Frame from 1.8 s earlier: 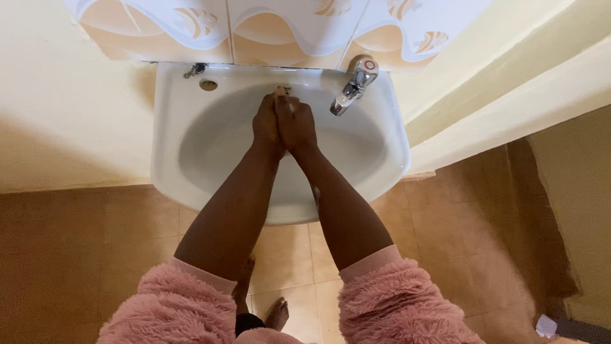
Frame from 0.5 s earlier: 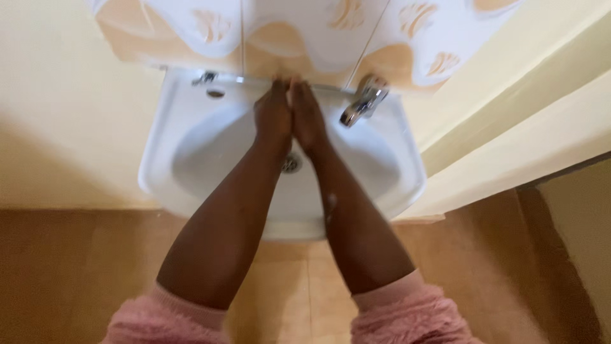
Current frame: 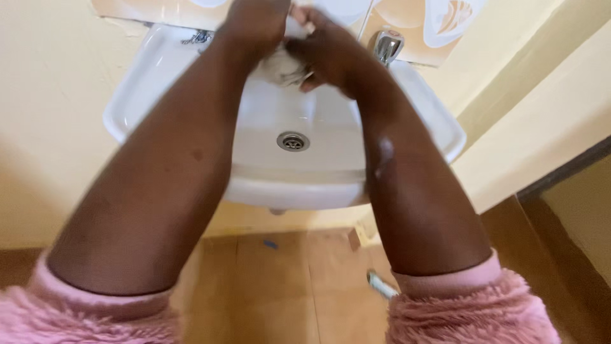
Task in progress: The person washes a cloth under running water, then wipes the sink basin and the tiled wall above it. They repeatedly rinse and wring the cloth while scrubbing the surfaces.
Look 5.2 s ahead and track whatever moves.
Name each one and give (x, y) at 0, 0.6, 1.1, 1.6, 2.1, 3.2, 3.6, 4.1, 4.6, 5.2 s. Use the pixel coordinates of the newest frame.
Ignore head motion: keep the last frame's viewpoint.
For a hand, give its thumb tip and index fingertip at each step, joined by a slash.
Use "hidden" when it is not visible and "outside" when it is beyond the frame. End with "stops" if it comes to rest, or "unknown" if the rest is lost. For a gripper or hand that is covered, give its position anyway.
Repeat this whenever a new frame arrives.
off-white cleaning cloth: (284, 59) outside outside (317, 4) outside outside outside outside outside outside
left hand: (281, 32)/(269, 39) outside outside outside outside outside outside (290, 31)/outside (280, 38)/outside (259, 16)/outside
right hand: (283, 39)/(287, 17) outside outside outside outside outside outside outside outside outside

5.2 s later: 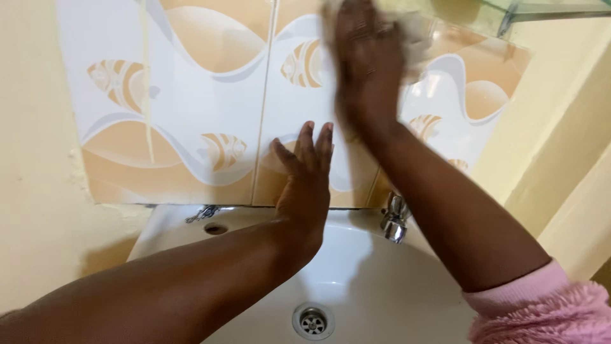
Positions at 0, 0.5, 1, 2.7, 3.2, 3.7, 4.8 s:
off-white cleaning cloth: (387, 40) (254, 3) (203, 4) outside outside outside (11, 8)
left hand: (279, 190)/(322, 144) (228, 191)/(230, 170) (107, 182)/(40, 102) (124, 128)/outside (91, 161)/outside (16, 216)/outside outside
right hand: (339, 48)/(334, 18) (229, 43)/(215, 11) (185, 39)/(153, 2) outside (2, 3)/outside outside (47, 68)/outside

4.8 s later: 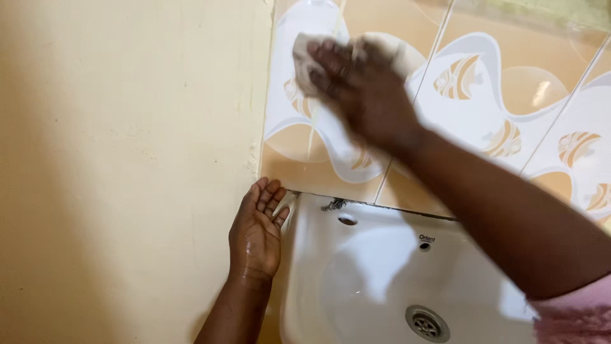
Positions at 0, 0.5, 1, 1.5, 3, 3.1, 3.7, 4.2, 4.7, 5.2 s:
off-white cleaning cloth: (329, 59) (287, 40) (312, 17) outside (325, 25) outside (291, 87) (286, 114) (288, 109) (334, 167)
left hand: (251, 187)/(267, 177) (245, 171)/(260, 162) (255, 166)/(266, 158) (322, 102)/(299, 68) (244, 169)/(250, 158) (238, 174)/(248, 165) (243, 203)/(264, 199) (239, 201)/(271, 199) (238, 201)/(272, 202) (231, 193)/(274, 198)
right hand: (333, 97)/(309, 80) (296, 63)/(282, 44) (318, 60)/(271, 45) (399, 29)/outside (314, 44)/(302, 25) (315, 2)/outside (295, 124)/(265, 101) (296, 145)/(271, 135) (307, 135)/(280, 132) (350, 202)/(327, 202)

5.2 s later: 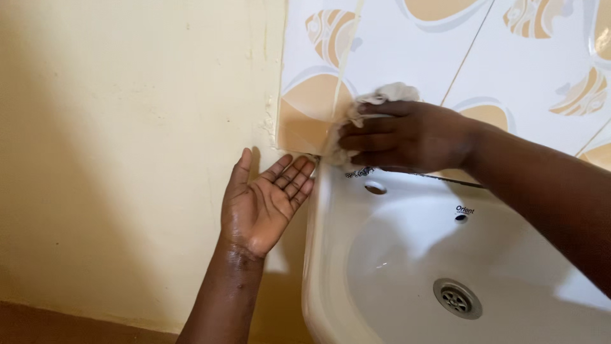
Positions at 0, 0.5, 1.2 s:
off-white cleaning cloth: (363, 119) (362, 110) (380, 144)
left hand: (245, 151)/(293, 156) (254, 158)/(272, 145) (356, 144)/(362, 125)
right hand: (381, 160)/(353, 161) (367, 148)/(336, 151) (382, 188)/(356, 178)

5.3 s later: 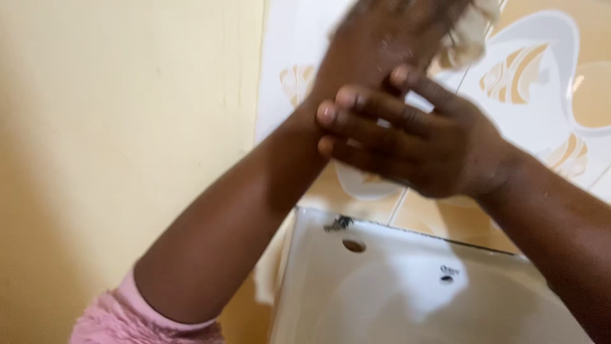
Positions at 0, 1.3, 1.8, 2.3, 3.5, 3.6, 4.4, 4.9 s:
off-white cleaning cloth: (458, 33) outside outside outside outside outside (276, 163) (289, 172)
left hand: (429, 36)/outside (420, 24)/outside (399, 15)/outside outside (309, 1)/outside (322, 31)/outside (274, 174)/(299, 159) (283, 170)/(312, 157)
right hand: (366, 145)/(321, 134) (363, 164)/(322, 135) (352, 157)/(310, 130) (365, 146)/(322, 121) (371, 138)/(329, 119) (368, 143)/(329, 123) (361, 169)/(324, 143) (363, 153)/(329, 128)

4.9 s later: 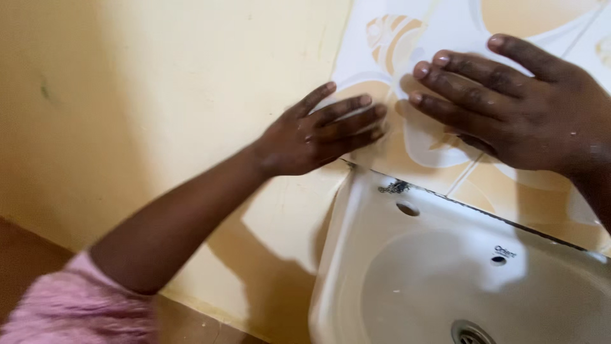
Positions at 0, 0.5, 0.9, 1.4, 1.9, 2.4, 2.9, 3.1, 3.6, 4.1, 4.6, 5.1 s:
off-white cleaning cloth: (358, 139) (459, 193) (376, 150) (436, 140) (516, 68) (450, 108) outside (463, 96) outside outside outside outside
left hand: (351, 136)/(386, 125) (458, 194)/(492, 176) (349, 158)/(389, 167) (421, 145)/(463, 137) (498, 110)/(508, 34) (446, 153)/(434, 62) (460, 160)/(436, 54) (454, 137)/(414, 13) (434, 105)/(367, 8) (438, 95)/outside (429, 90)/outside outside
right hand: (450, 127)/(415, 93) (453, 115)/(415, 89) (470, 127)/(434, 94) (470, 132)/(442, 95) (544, 49)/(475, 60) (430, 154)/(415, 104) (482, 63)/(457, 22) (478, 141)/(443, 112) (423, 53)/(392, 5) outside outside outside

